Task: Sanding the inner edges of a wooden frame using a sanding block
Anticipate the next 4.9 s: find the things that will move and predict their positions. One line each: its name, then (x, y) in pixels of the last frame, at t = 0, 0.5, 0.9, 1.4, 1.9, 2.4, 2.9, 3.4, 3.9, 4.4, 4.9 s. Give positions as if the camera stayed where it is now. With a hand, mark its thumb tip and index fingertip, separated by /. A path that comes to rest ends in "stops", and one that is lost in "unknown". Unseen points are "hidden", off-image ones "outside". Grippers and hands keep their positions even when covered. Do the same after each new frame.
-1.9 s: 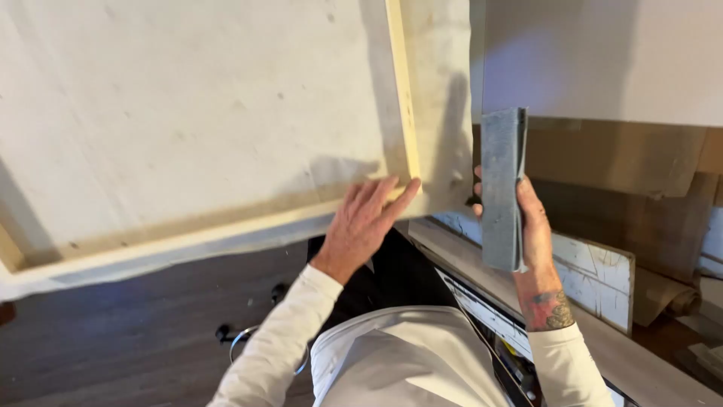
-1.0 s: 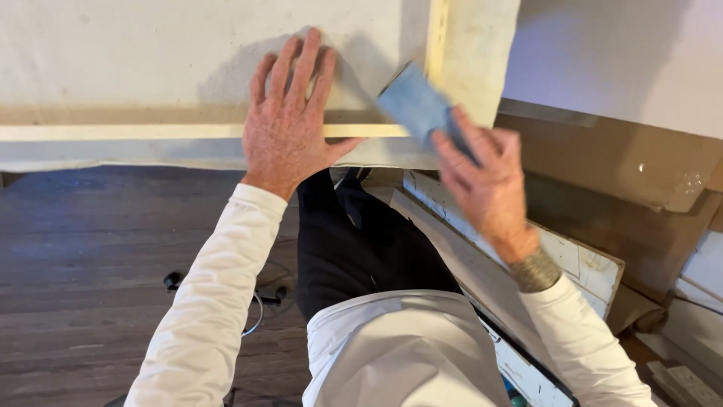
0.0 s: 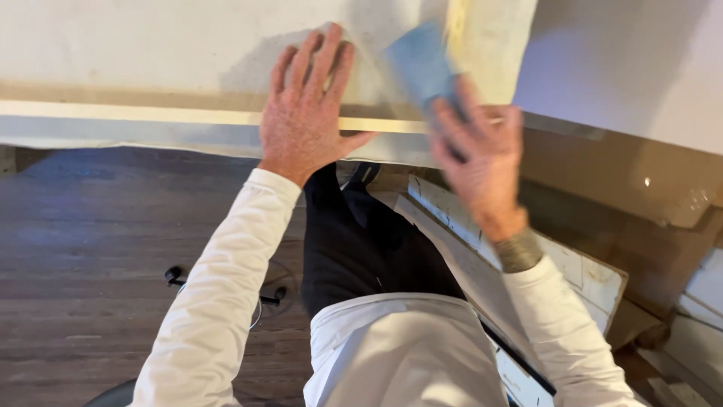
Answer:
blue sanding block: (434, 88) (464, 98) (412, 96) (461, 100) (412, 128) (430, 80) (453, 109) (412, 111) (454, 80) (429, 117) (415, 93)
right hand: (429, 133)/(437, 99) (455, 135)/(465, 114) (422, 138)/(429, 107) (443, 140)/(454, 112) (419, 157)/(420, 131) (435, 125)/(436, 104) (446, 149)/(450, 121) (428, 140)/(426, 116) (443, 126)/(453, 100) (433, 156)/(435, 129) (427, 138)/(432, 108)

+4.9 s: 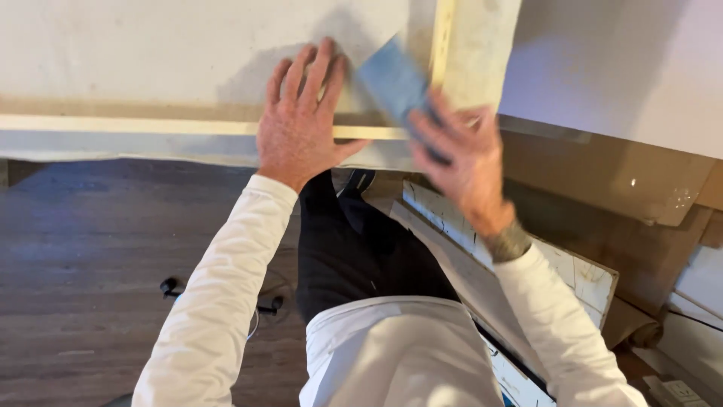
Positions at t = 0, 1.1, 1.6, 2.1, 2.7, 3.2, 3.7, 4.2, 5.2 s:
blue sanding block: (407, 98) (443, 108) (409, 128) (431, 87) (446, 98) (398, 123) (432, 88) (423, 118) (438, 110)
right hand: (420, 141)/(424, 112) (434, 147)/(438, 118) (424, 157)/(424, 130) (425, 134)/(432, 109) (433, 138)/(442, 112) (414, 149)/(415, 127) (424, 134)/(431, 110) (419, 155)/(426, 126) (428, 143)/(436, 117)

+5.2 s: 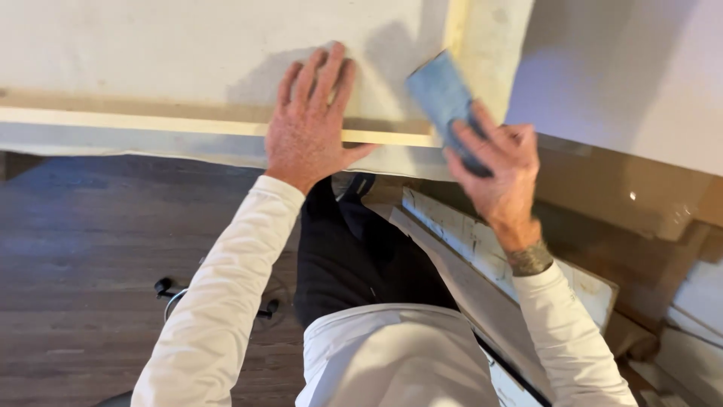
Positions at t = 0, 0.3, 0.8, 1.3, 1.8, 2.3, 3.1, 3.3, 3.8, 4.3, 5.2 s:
blue sanding block: (452, 112) (446, 117) (404, 122) (448, 105) (417, 140) (415, 87) (438, 117) (404, 128) (411, 129) (416, 107) (425, 90)
left hand: (382, 143)/(349, 54) (381, 142)/(349, 55) (382, 142)/(352, 55) (383, 144)/(350, 55) (375, 144)/(348, 56) (380, 143)/(348, 54) (378, 143)/(343, 53) (377, 145)/(343, 55) (377, 143)/(337, 83) (383, 140)/(347, 53) (383, 144)/(345, 61)
right hand: (440, 146)/(450, 119) (438, 152)/(444, 125) (422, 150)/(425, 123) (442, 151)/(448, 119) (428, 166)/(426, 141) (428, 134)/(429, 111) (427, 152)/(438, 126) (412, 157)/(420, 129) (418, 169)/(414, 144) (434, 158)/(427, 130) (443, 160)/(438, 128)

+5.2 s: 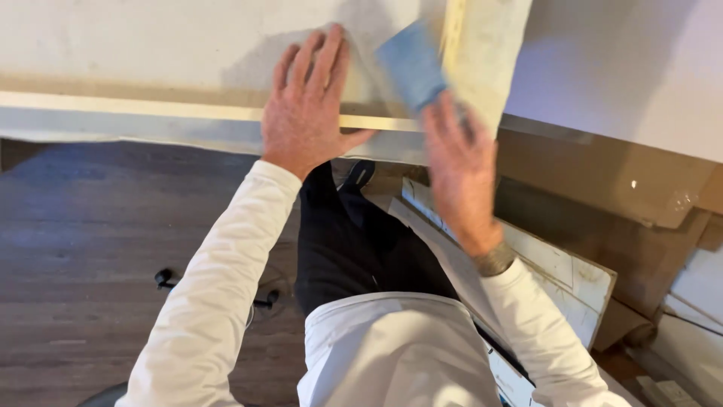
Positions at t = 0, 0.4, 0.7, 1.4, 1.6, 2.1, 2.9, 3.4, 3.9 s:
blue sanding block: (423, 83) (410, 127) (404, 124) (419, 125) (413, 94) (519, 169) (544, 239) (521, 223) (524, 218)
left hand: (380, 138)/(342, 54) (375, 139)/(339, 53) (372, 137)/(339, 45) (374, 138)/(340, 49) (380, 139)/(344, 48) (378, 137)/(356, 65) (486, 200)/(514, 175) (421, 138)/(443, 115) (431, 159)/(450, 143)
right hand: (441, 154)/(435, 121) (438, 170)/(422, 142) (435, 169)/(418, 139) (440, 164)/(427, 140) (448, 154)/(432, 128) (514, 207)/(518, 182) (543, 255)/(539, 232) (525, 240)/(513, 218) (526, 237)/(516, 213)

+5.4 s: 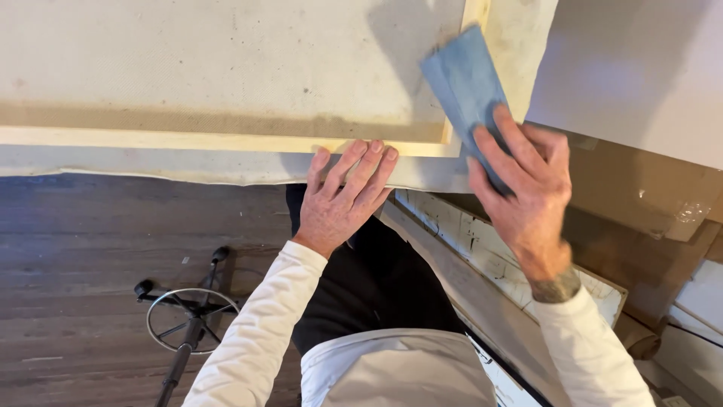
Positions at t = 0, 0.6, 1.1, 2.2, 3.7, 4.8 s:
blue sanding block: (477, 107) (447, 106) (470, 117) (449, 134) (449, 128) (445, 122)
right hand: (460, 157)/(473, 132) (454, 158)/(462, 137) (463, 167)/(473, 139) (460, 176)/(463, 153) (452, 171)/(457, 145) (455, 170)/(457, 146)

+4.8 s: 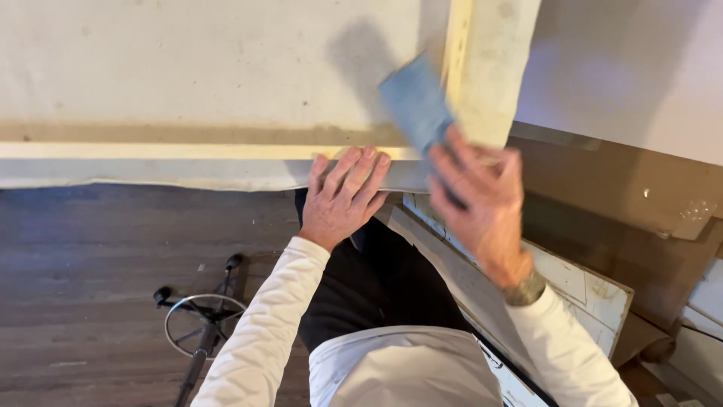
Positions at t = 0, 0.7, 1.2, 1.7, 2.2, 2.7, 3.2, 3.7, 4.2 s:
blue sanding block: (428, 127) (442, 157) (437, 97) (433, 127) (410, 104) (443, 124) (421, 106) (451, 119) (414, 122)
right hand: (440, 171)/(440, 148) (453, 190)/(446, 171) (444, 150)/(443, 128) (439, 164)/(436, 142) (429, 151)/(424, 128) (450, 160)/(445, 138) (440, 151)/(437, 126) (458, 159)/(451, 135) (439, 160)/(430, 142)

